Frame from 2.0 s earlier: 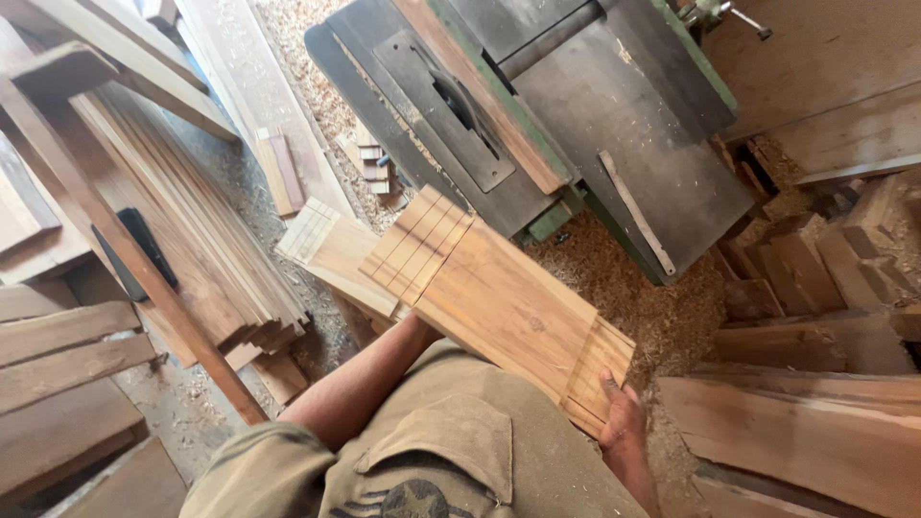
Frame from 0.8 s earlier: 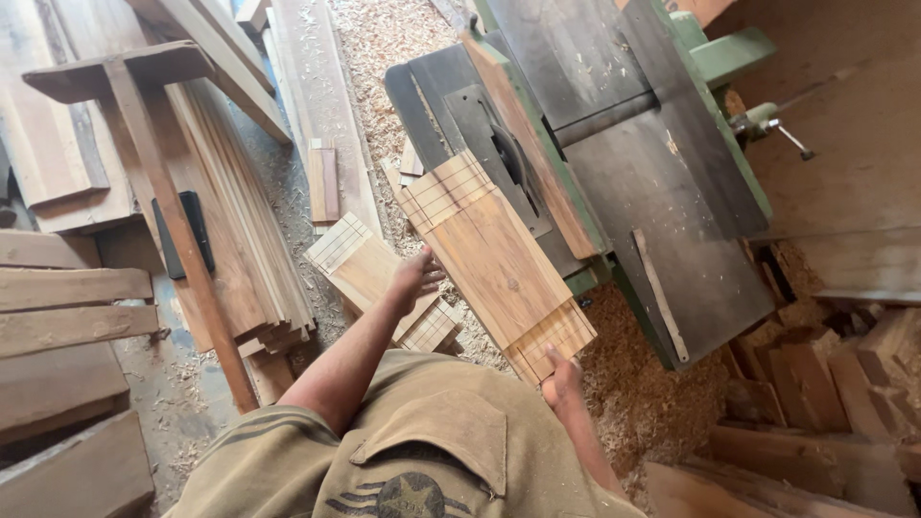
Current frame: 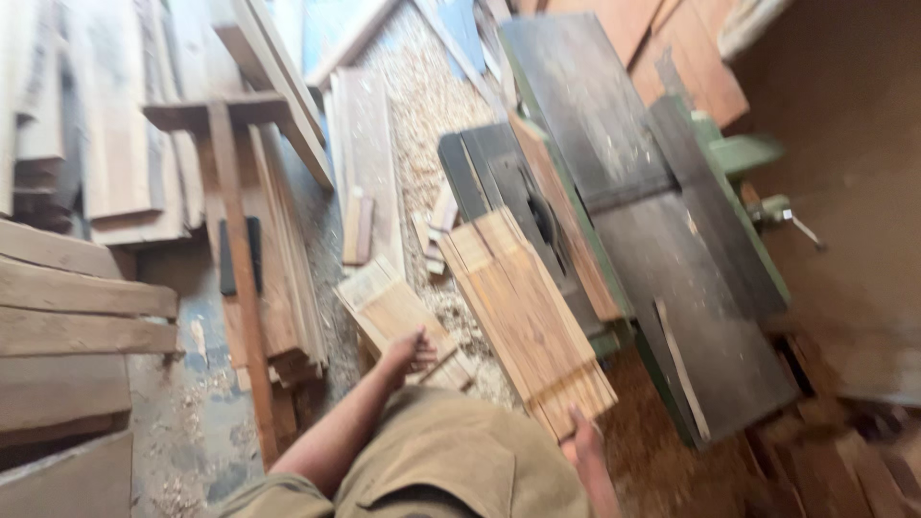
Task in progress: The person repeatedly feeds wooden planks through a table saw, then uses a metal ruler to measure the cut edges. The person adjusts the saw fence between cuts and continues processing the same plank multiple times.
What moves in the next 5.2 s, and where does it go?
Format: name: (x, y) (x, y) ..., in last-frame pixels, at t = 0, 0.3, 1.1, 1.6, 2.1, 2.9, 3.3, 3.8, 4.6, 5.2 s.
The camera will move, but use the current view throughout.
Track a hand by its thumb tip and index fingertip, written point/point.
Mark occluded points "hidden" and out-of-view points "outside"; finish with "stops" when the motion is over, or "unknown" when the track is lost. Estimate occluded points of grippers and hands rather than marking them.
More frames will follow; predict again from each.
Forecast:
wooden plank with marked tenon ends: (527, 325) (533, 318) (517, 321) (522, 311) (517, 305) (516, 311) (514, 307) (496, 329) (722, 397) (689, 371)
left hand: (424, 324)/(431, 340) (425, 320)/(431, 336) (421, 329)/(427, 346) (437, 254)/(442, 243) (453, 218)/(465, 196) (494, 322)/(486, 329) (497, 319)/(490, 321) (483, 347)/(469, 343) (692, 393)/(681, 395) (634, 349)/(628, 340)
right hand: (572, 398)/(567, 396) (578, 394)/(563, 393) (568, 399)/(562, 397) (573, 400)/(574, 402) (570, 407)/(573, 416) (567, 407)/(564, 405) (566, 409)/(567, 412) (552, 431)/(552, 423) (764, 495)/(763, 490) (741, 470)/(729, 468)

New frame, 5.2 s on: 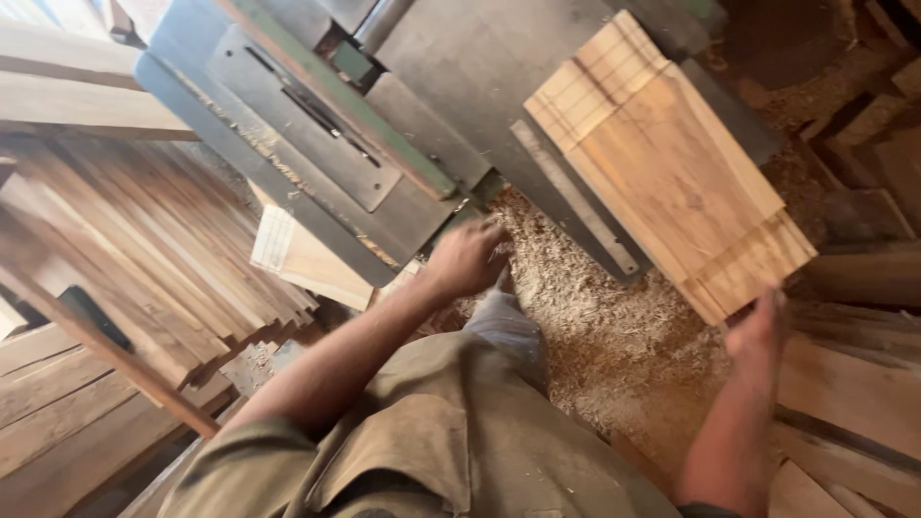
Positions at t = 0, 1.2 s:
wooden plank with marked tenon ends: (669, 170) (647, 155)
green saw fence with wooden face: (334, 92) (368, 86)
left hand: (510, 255)/(504, 241) (506, 191)/(506, 176)
right hand: (767, 279)/(760, 270) (498, 242)/(504, 241)

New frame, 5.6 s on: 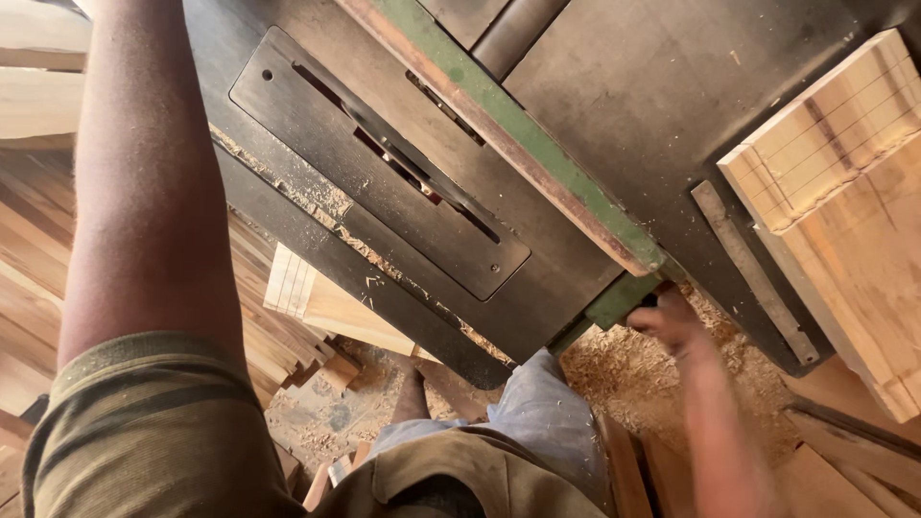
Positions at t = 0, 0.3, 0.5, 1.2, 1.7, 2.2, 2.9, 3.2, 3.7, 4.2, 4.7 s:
wooden plank with marked tenon ends: (868, 230) (868, 230) (868, 230) (868, 230) (898, 212) (869, 362) (666, 301) (661, 290) (657, 296) (658, 290) (732, 376)
green saw fence with wooden face: (504, 122) (515, 111) (530, 101) (564, 100) stops
right hand: (627, 310)/(628, 301) (630, 299)/(640, 294) (619, 296)/(636, 283) outside outside outside (792, 428)/(792, 381) (781, 422)/(779, 381) (776, 429)/(770, 388) (781, 433)/(775, 389) outside/(909, 506)

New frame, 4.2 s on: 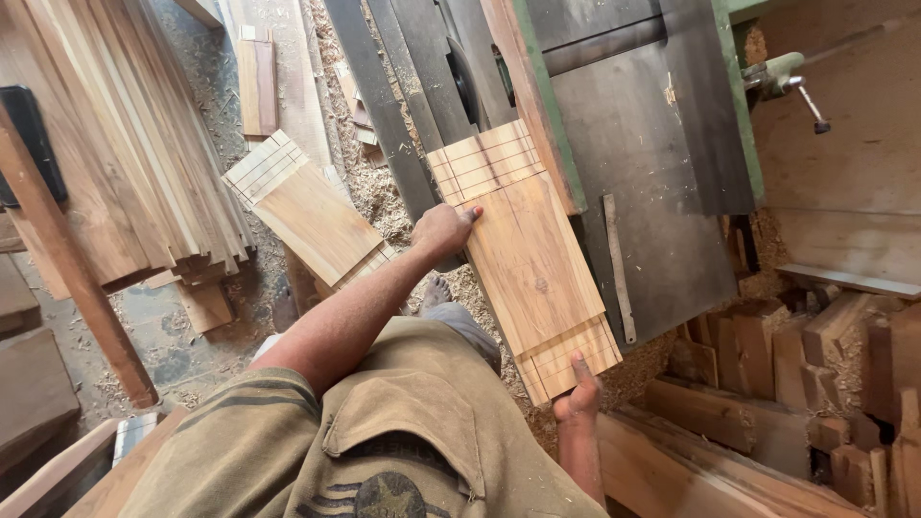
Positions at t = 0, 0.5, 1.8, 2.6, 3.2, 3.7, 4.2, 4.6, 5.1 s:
wooden plank with marked tenon ends: (525, 260) (559, 299) (543, 271) (562, 261) (570, 266) (574, 269) (571, 269) (568, 262) (558, 264)
metal ruler: (619, 268) (619, 268) (626, 271) (884, 288) (671, 232) (678, 229) (679, 232) (669, 230) (650, 226)
left hand: (480, 207)/(453, 234) (497, 232)/(496, 234) (597, 346)/(606, 297) (662, 340)/(648, 266) (644, 295)/(630, 254) (643, 293)/(627, 256) (645, 295)/(624, 258) (633, 293)/(612, 259) (629, 290)/(606, 256)
right hand: (575, 355)/(576, 342) (627, 428)/(636, 402) (637, 330)/(669, 321) outside outside (907, 327)/(887, 314) (911, 341)/(896, 323) (918, 349)/(905, 327) (904, 349)/(888, 331)

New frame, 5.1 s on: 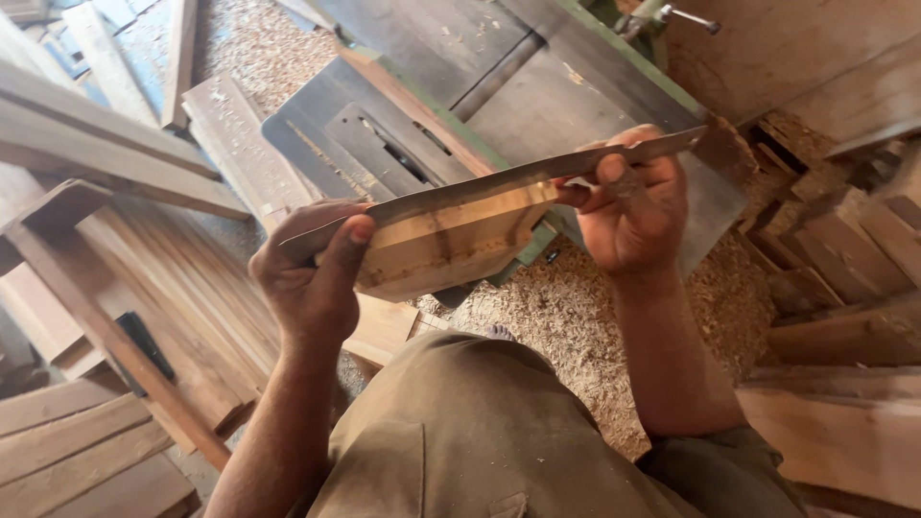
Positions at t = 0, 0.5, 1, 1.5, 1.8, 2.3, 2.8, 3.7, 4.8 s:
wooden plank with marked tenon ends: (449, 245) (453, 240) (456, 242) (449, 241) (435, 247) (331, 228) (315, 286) (316, 291) (320, 295)
metal ruler: (492, 183) (490, 183) (490, 181) (528, 164) (698, 164) (647, 218) stops
green saw fence with wooden face: (427, 124) (427, 124) (427, 124) (427, 124) (427, 124) (427, 124) (462, 121) (464, 112) (454, 107)
left hand: (364, 221)/(356, 211) (366, 218)/(356, 210) (366, 217)/(357, 210) (367, 239)/(361, 214) (375, 263)/(369, 250) (217, 240)/(236, 227) (210, 298)/(225, 286) (219, 301)/(231, 298) (223, 308)/(234, 301)
right hand: (617, 160)/(614, 155) (620, 160)/(620, 149) (619, 161)/(615, 149) (661, 148)/(653, 146) (746, 213)/(738, 205) (609, 269)/(614, 263) (546, 263)/(551, 252) (546, 244)/(555, 238) (545, 254)/(550, 246)

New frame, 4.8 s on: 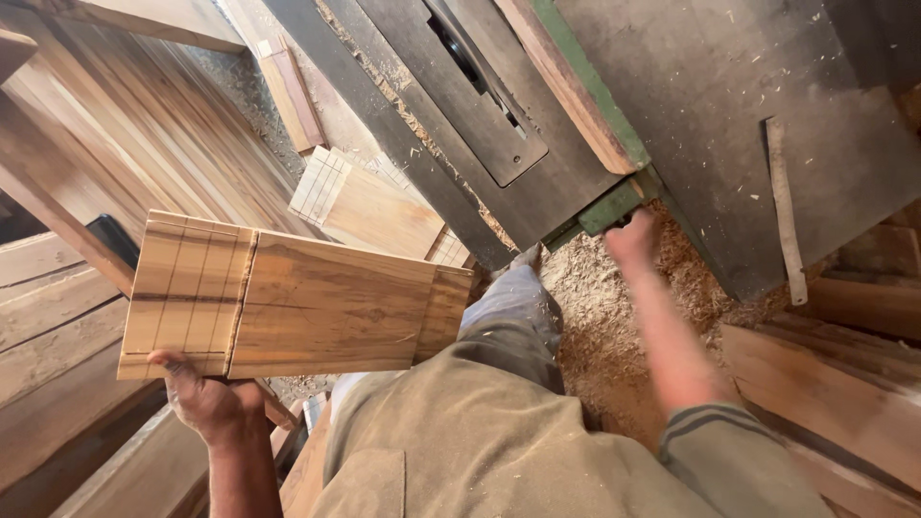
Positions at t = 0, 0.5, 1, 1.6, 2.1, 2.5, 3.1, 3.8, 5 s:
wooden plank with marked tenon ends: (299, 304) (305, 306) (287, 317) outside outside (513, 327) (551, 288) (546, 276) (545, 284)
green saw fence with wooden face: (568, 69) (557, 78) (442, 112) stops
left hand: (150, 365)/(173, 316) (160, 368)/(180, 320) (153, 396)/(163, 357) outside (223, 502)/(286, 440) (379, 263)/(408, 262) (446, 230)/(440, 244) (438, 219)/(435, 237) (431, 213)/(429, 231)
right hand: (609, 222)/(618, 212) (607, 228)/(613, 221) (589, 209)/(604, 203) (479, 451)/(474, 387) (600, 443)/(618, 406) (657, 394)/(662, 394) (697, 347)/(698, 356) (694, 337)/(692, 343) (701, 348)/(701, 356)

